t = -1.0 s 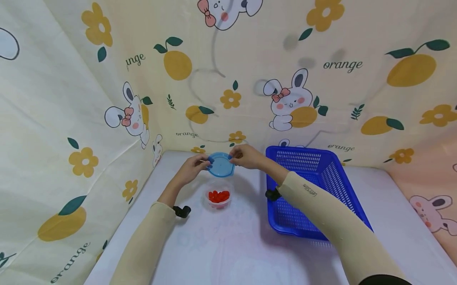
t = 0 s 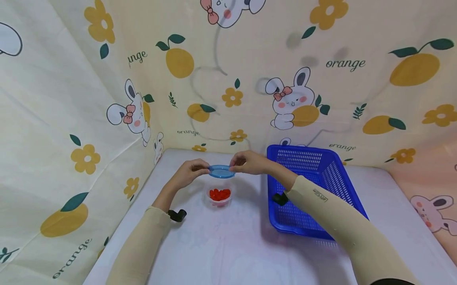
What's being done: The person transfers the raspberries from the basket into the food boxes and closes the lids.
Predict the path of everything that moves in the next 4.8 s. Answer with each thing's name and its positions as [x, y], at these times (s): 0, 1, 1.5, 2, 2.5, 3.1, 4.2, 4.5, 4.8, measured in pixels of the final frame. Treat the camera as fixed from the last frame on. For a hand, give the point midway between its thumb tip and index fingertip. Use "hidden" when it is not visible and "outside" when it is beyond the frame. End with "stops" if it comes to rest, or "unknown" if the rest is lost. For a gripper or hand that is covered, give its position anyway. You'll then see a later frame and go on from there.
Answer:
round blue plastic lid: [221, 171] [220, 177] [223, 178] [222, 178] [221, 183] [220, 186] stops
left hand: [215, 170] [214, 177] [218, 172] [219, 175] [220, 181] [219, 185] stops
right hand: [234, 169] [231, 176] [230, 177] [230, 178] [229, 183] [231, 186] stops

